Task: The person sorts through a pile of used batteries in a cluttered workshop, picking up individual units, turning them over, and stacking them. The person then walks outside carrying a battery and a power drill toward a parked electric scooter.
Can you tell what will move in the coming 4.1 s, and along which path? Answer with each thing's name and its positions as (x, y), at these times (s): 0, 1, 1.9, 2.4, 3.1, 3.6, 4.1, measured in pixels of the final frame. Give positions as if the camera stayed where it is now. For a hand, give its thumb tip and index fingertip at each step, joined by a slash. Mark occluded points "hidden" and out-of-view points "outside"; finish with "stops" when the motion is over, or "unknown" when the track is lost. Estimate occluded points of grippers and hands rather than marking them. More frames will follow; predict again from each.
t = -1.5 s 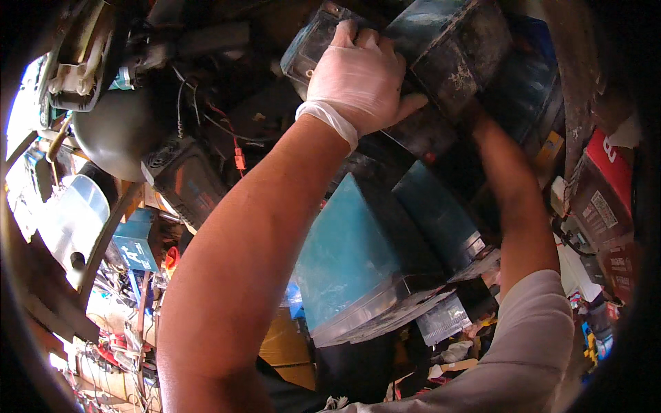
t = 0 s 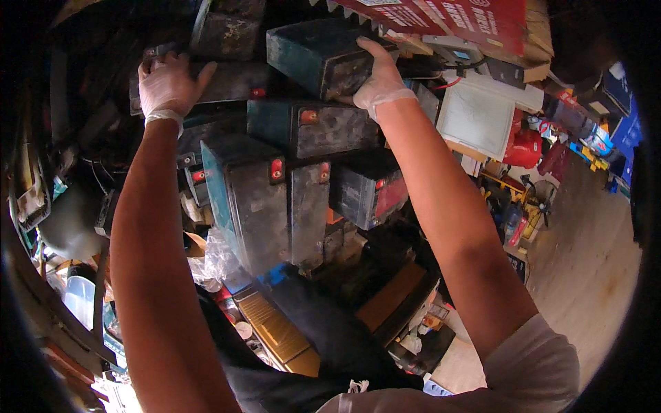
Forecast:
dusty teal battery with scuffed black top: (320, 59) (403, 221) (288, 410) (344, 394) outside (169, 406) (157, 346)
left hand: (211, 65)/(182, 53) (217, 62)/(189, 34) outside outside outside/(256, 412) outside/(243, 407) (192, 373)/(191, 358)
right hand: (360, 35)/(352, 41) (461, 240)/(442, 208) (327, 409)/(323, 402) (374, 395)/(380, 386) outside (184, 405)/(157, 405) (166, 344)/(155, 348)

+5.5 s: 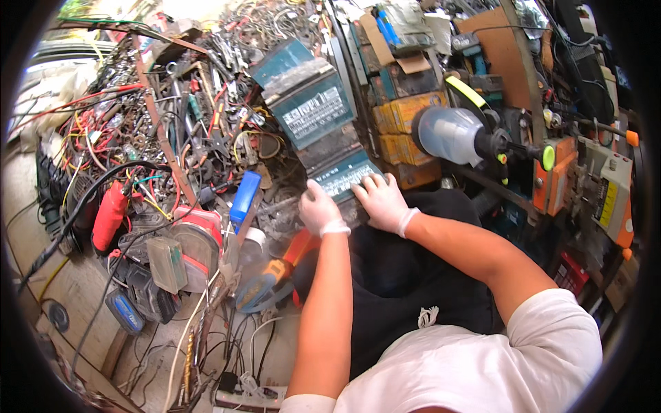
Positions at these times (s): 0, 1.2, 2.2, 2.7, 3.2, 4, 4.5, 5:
dusty teal battery with scuffed black top: (349, 198) (362, 225) (355, 201) (349, 193) (349, 191) (348, 202) (354, 210) (357, 206)
left hand: (310, 180)/(316, 191) (286, 196)/(306, 177) (280, 190)/(303, 173) (282, 191)/(301, 173) (285, 193)/(302, 175) (300, 200)/(310, 186) (343, 236)/(322, 192) (340, 217)/(326, 186)
right hand: (368, 212)/(354, 185) (364, 215)/(362, 182) (369, 195)/(372, 155) (372, 191)/(370, 155) (376, 191)/(371, 155) (373, 197)/(350, 161) (373, 201)/(359, 183) (371, 198)/(363, 168)

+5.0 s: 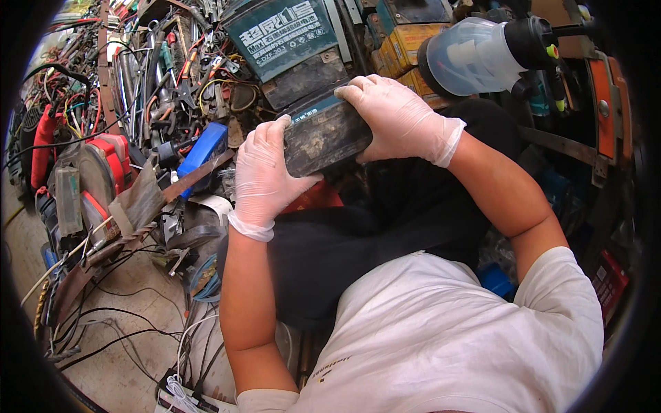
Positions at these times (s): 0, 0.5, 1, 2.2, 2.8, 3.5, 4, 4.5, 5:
dusty teal battery with scuffed black top: (325, 132) (326, 134) (333, 138) (254, 143) (263, 127) stops
teal battery with white Chinese lettering: (280, 34) (280, 34) (280, 34) (280, 34) (280, 37) (289, 25) (309, 102) (313, 114) (321, 105)
left hand: (315, 172)/(289, 117) (314, 176)/(289, 119) (337, 166)/(316, 104) (266, 147)/(232, 150) (217, 21)/(223, 24) (261, 8)/(243, 17) (335, 147)/(254, 126) (333, 158)/(270, 138) (306, 153)/(267, 136)
right hand: (362, 145)/(347, 96) (363, 146)/(348, 100) (366, 153)/(345, 104) outside outside outside (357, 34)/(325, 40) (348, 57)/(345, 34) (297, 181)/(279, 127)

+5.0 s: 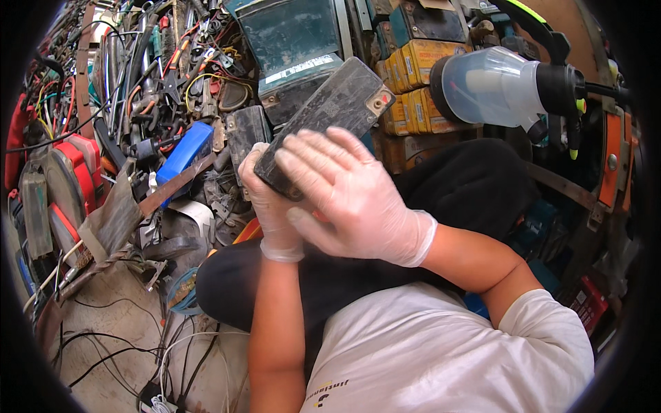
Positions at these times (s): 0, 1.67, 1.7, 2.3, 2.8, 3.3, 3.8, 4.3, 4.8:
teal battery with white Chinese lettering: (325, 119) (335, 104) (335, 103) (283, 102) (183, 66) (212, 78) (211, 85) stops
teal battery marked A+: (366, 162) (366, 162) (366, 162) (366, 162) (366, 162) (366, 162) (329, 151) (340, 152) (353, 147)
left hand: (303, 171)/(260, 148) (341, 144)/(295, 92) (340, 145)/(294, 90) (282, 106)/(245, 71) (186, 60)/(150, 62) (220, 67)/(169, 79) (285, 169)/(301, 170) (280, 175)/(300, 174) (283, 157)/(299, 141)
right hand: (297, 210)/(283, 147) (347, 60)/(327, 55) (348, 60)/(328, 54) (420, 50)/(395, 47) (469, 62)/(445, 46) (371, 64)/(365, 67) (343, 95)/(344, 100) (367, 110)/(364, 99) (401, 99)/(374, 91)

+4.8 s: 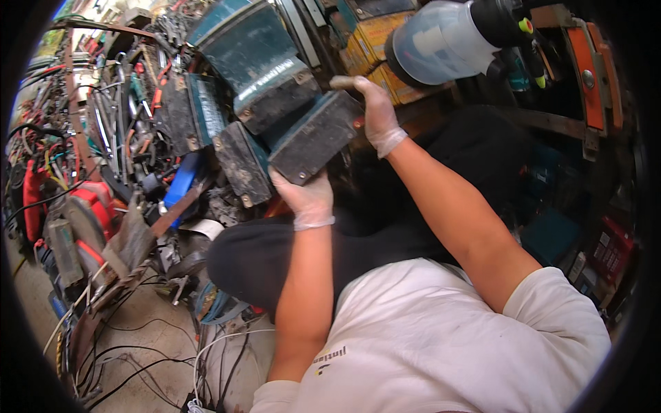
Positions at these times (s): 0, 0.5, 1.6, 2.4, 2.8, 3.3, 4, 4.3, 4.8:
plain teal battery with red terminal: (217, 18) (217, 18) (217, 18) (229, 29) (212, 41) (231, 38) (218, 31) stops
grimy teal battery with black top: (246, 46) (246, 46) (246, 46) (246, 46) (246, 46) (246, 46) (245, 31) (246, 28) (232, 25)
left hand: (268, 162)/(281, 143) (260, 161)/(275, 144) (260, 106)/(237, 101) (274, 109)/(234, 95) (277, 103)/(229, 91) (274, 100)/(224, 91) (278, 104)/(227, 93) stops
right hand: (359, 81)/(334, 81) (355, 80)/(333, 76) outside outside/(228, 3) (218, 11)/(215, 10) (236, 4)/(239, 3) (275, 37)/outside (279, 35)/outside (274, 26)/outside

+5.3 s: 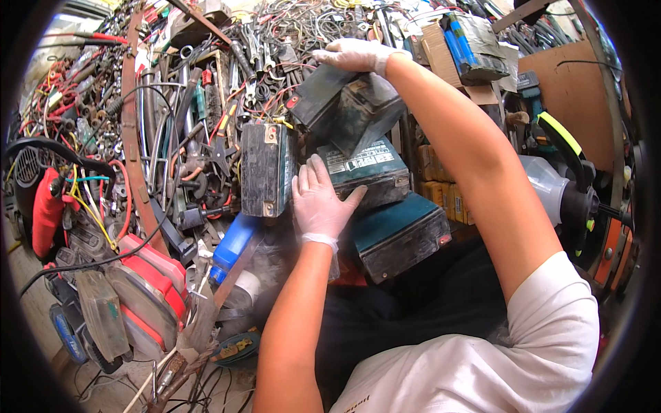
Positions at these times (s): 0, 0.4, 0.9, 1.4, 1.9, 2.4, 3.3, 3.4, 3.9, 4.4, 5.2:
plain teal battery with red terminal: (320, 93) (336, 102) (335, 104) (333, 104) (341, 91) (344, 82) (338, 38) stops
right hand: (312, 58)/(324, 57) (339, 61)/(343, 63) (337, 60)/(341, 63) (336, 63)/(339, 62) (320, 161)/(325, 132) (342, 129)/(298, 96) (334, 80)/(347, 58) (329, 97)/(340, 72) unknown

